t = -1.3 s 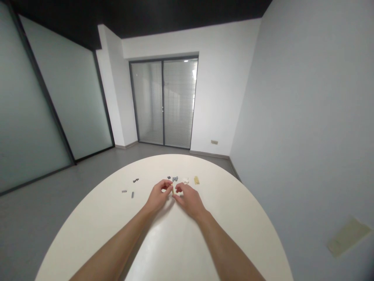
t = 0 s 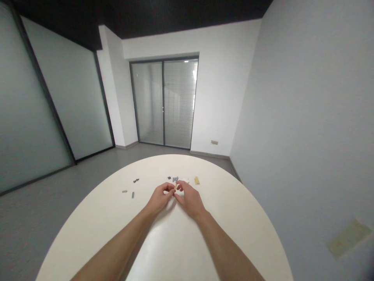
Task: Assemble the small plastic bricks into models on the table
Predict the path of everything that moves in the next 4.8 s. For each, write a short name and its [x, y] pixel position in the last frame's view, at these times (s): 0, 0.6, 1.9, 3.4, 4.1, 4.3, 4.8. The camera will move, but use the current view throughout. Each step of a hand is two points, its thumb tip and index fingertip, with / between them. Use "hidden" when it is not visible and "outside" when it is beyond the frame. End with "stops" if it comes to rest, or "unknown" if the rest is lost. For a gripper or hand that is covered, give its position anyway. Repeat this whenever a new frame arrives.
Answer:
left hand: [175, 190]/[177, 190] [174, 188]/[174, 187] [173, 186]/[174, 186] [172, 187]/[174, 188] [171, 186]/[174, 186] [171, 186]/[174, 186] [170, 185]/[172, 184]
right hand: [176, 194]/[176, 184] [179, 190]/[179, 188] [181, 186]/[180, 187] [180, 187]/[180, 186] [181, 187]/[180, 188] [180, 187]/[180, 188] [178, 190]/[178, 190]

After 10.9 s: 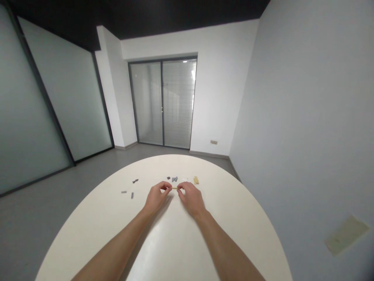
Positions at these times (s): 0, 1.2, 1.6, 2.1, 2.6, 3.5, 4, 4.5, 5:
right hand: [179, 190]/[178, 189] [178, 193]/[177, 192] [177, 195]/[177, 194] [178, 195]/[176, 193] [178, 194]/[176, 191] [182, 189]/[180, 189] [178, 192]/[179, 191] [176, 197]/[173, 191] [174, 199]/[171, 186]

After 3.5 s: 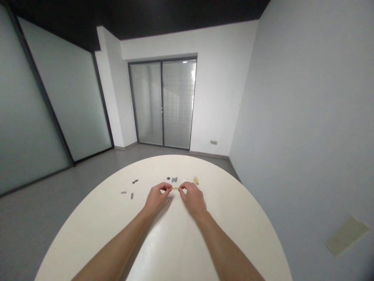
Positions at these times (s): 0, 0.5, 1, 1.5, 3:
right hand: [182, 189]/[180, 189] [179, 192]/[179, 191] [176, 197]/[173, 191] [174, 199]/[171, 187] [175, 197]/[171, 185]

